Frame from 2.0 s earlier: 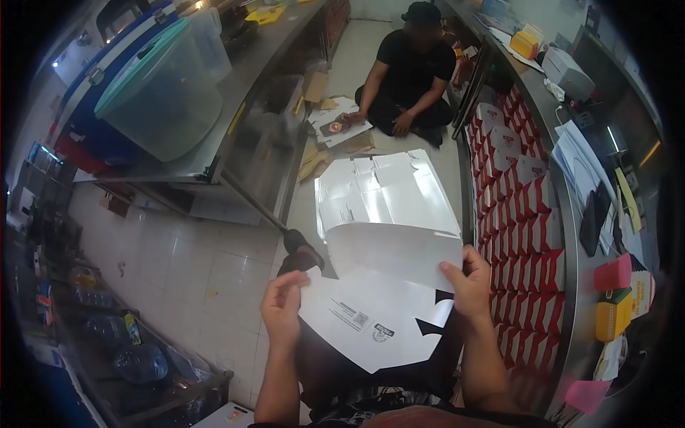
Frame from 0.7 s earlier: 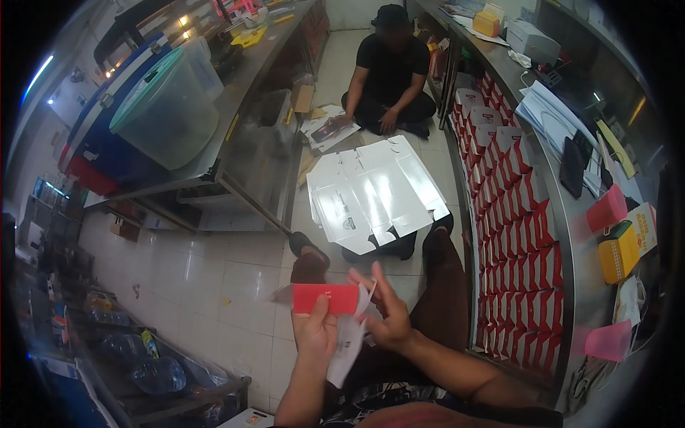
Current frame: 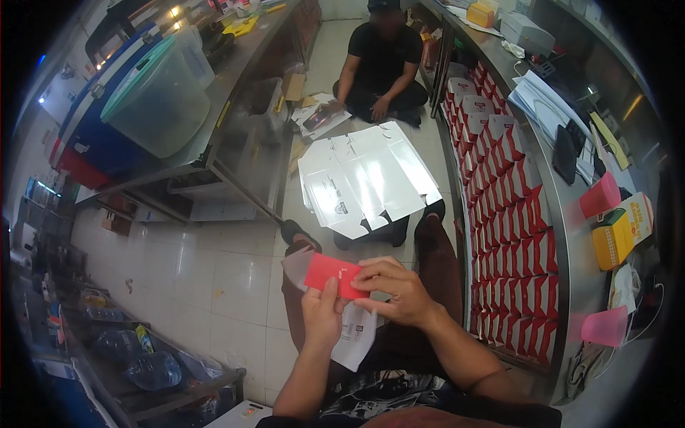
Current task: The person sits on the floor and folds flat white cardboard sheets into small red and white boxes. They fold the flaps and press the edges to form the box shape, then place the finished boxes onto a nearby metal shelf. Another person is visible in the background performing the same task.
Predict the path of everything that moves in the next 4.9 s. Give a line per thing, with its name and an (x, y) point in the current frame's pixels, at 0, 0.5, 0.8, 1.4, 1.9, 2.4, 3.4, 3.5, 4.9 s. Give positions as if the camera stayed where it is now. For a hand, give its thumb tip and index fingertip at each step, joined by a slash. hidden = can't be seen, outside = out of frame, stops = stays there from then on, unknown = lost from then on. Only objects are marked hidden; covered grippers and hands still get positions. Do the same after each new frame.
red and white cardboard box: (336, 289) (337, 280) (347, 285) (374, 297) hidden hidden hidden hidden (362, 268)
left hand: (331, 279)/(337, 268) (334, 276)/(342, 268) (358, 316)/(359, 311) (377, 321)/(385, 310) (370, 298)/(366, 290) (367, 292)/(363, 284) (366, 284)/(362, 277) (366, 283)/(362, 275) (357, 274)/(340, 254)
right hand: (360, 302)/(358, 286) (355, 296)/(360, 285) (381, 283)/(375, 262) (388, 297)/(389, 299) (380, 296)/(382, 294) (379, 286)/(381, 284) (380, 279)/(381, 279) (379, 278)/(381, 278) (369, 265)/(375, 264)

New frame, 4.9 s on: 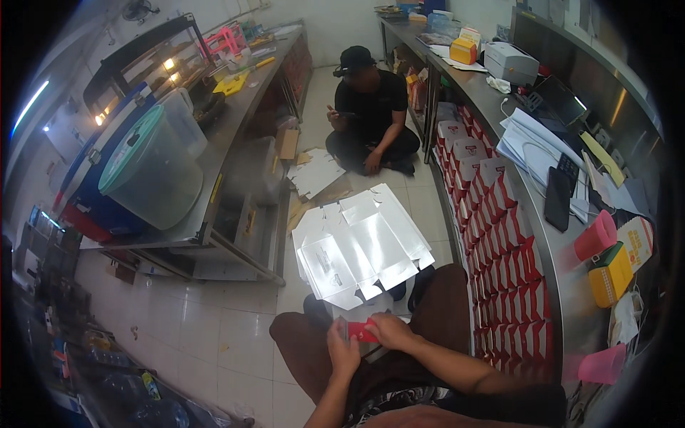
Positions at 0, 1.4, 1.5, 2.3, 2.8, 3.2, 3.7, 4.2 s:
red and white cardboard box: (361, 331) (360, 333) (361, 333) (361, 333) (364, 333) (357, 335) (304, 343) (353, 324)
left hand: (356, 337)/(339, 319) (364, 333)/(356, 328) (365, 332)/(359, 326) (365, 327)/(356, 326) (363, 327)/(354, 327) (344, 342)/(337, 335) (280, 360)/(278, 349) (322, 351)/(333, 336)
right hand: (367, 328)/(374, 326) (370, 332)/(370, 319) (368, 336)/(368, 320) (364, 349)/(366, 319) (363, 345)/(364, 321) (386, 315)/(388, 304) (361, 335)/(354, 322) (394, 288)/(387, 283)

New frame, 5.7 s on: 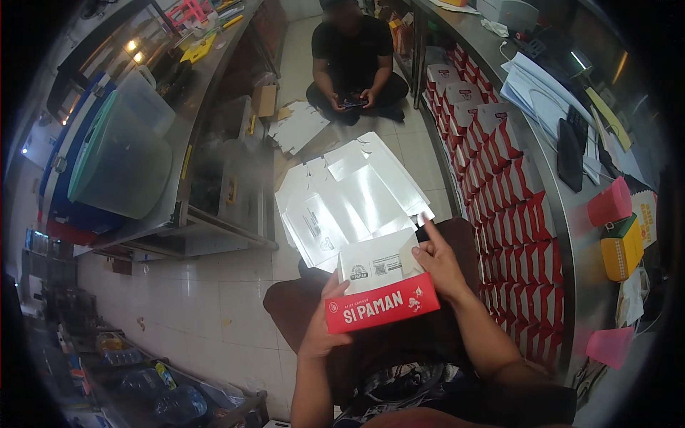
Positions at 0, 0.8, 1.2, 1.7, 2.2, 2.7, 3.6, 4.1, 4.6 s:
red and white cardboard box: (380, 289) (356, 282) (355, 279) (366, 268) (363, 280) (362, 281) (362, 294) (365, 268) (335, 195)
left hand: (356, 328)/(338, 276) (323, 294)/(327, 279) (328, 290)/(323, 276) (325, 297)/(316, 276) (320, 293)/(313, 272) (313, 297)/(313, 269) (324, 294)/(328, 282) (324, 283)/(317, 251) (331, 226)/(326, 212)
right hand: (414, 250)/(414, 230) (394, 261)/(396, 237) (389, 272)/(387, 241) (403, 250)/(401, 232) (391, 269)/(384, 251) (383, 275)/(382, 251) (395, 300)/(381, 256) (395, 271)/(394, 232) (352, 238)/(362, 197)

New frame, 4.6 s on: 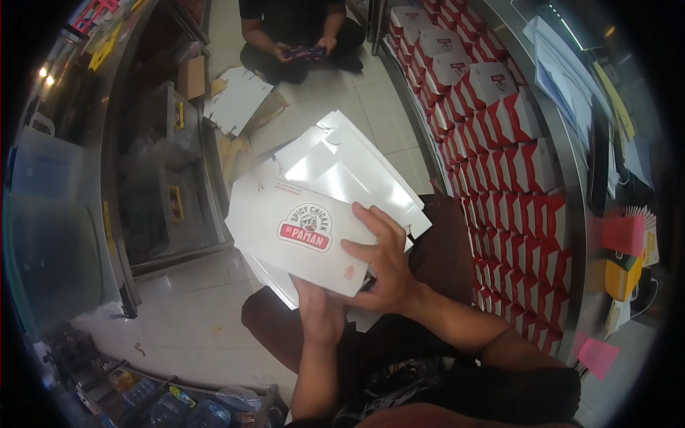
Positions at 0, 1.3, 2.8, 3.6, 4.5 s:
red and white cardboard box: (305, 233) (483, 73) hidden hidden hidden
red and white cardboard box: (353, 171) (353, 171) (341, 280) (309, 359) (312, 371)
left hand: (312, 289)/(296, 245) (479, 65)/(477, 59) (315, 266)/(316, 266) (334, 347)/(334, 304) (305, 301)/(306, 272)
right hand: (340, 288)/(346, 240) (437, 219)/(464, 194) (446, 204)/(456, 193) (380, 266)/(359, 246) (339, 320)/(340, 296)

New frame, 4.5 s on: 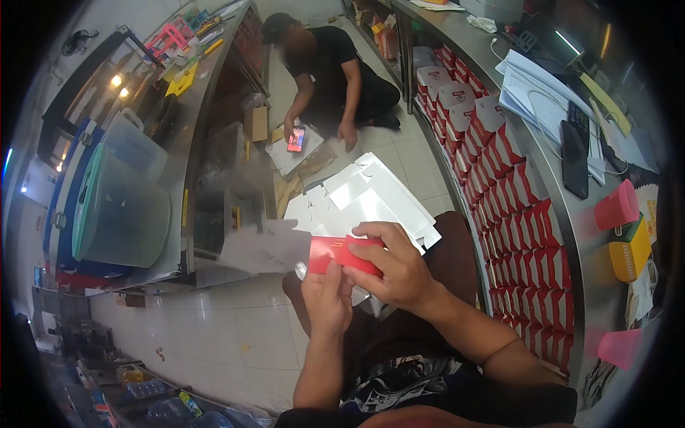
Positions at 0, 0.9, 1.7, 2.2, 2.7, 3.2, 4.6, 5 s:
red and white cardboard box: (321, 255) (312, 254) (394, 254) (385, 252) (384, 251) (385, 255) (324, 236) (294, 287)
left hand: (330, 261)/(334, 244) (319, 263)/(324, 250) (390, 301)/(360, 251) (376, 291)/(376, 258) (375, 293)/(385, 264) (378, 296)/(391, 269) (318, 283)/(315, 260) (281, 310)/(277, 284)
right hand: (351, 272)/(352, 247) (341, 283)/(350, 272) (420, 229)/(435, 207) (411, 258)/(422, 229) (407, 262)/(411, 233) (402, 260)/(409, 239) (361, 311)/(343, 290) (334, 343)/(309, 304)

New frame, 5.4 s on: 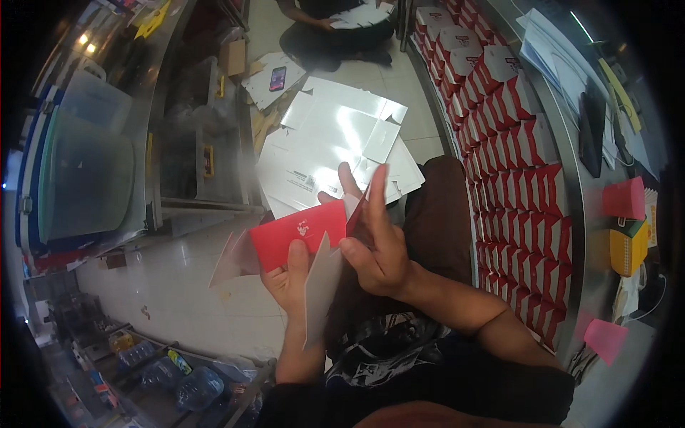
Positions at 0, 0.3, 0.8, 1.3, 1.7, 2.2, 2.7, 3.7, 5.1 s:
red and white cardboard box: (300, 241) (301, 221) (303, 221) (306, 206) (313, 214) (319, 179) (305, 160) (339, 170) (371, 228)
left hand: (295, 241)/(297, 228) (302, 231)/(310, 217) (283, 218)/(292, 196) (312, 220)/(308, 197) (305, 263)/(317, 243) (298, 224)/(268, 203) (304, 217)/(285, 197) (308, 218)/(302, 198) (311, 229)/(318, 211)
right hand: (335, 248)/(353, 176) (332, 238)/(321, 198) (342, 255)/(338, 237) (337, 239)/(338, 220) (338, 265)/(338, 241) (329, 241)/(336, 229) (335, 220)/(342, 194) (350, 233)/(353, 206) (418, 197)/(399, 191)

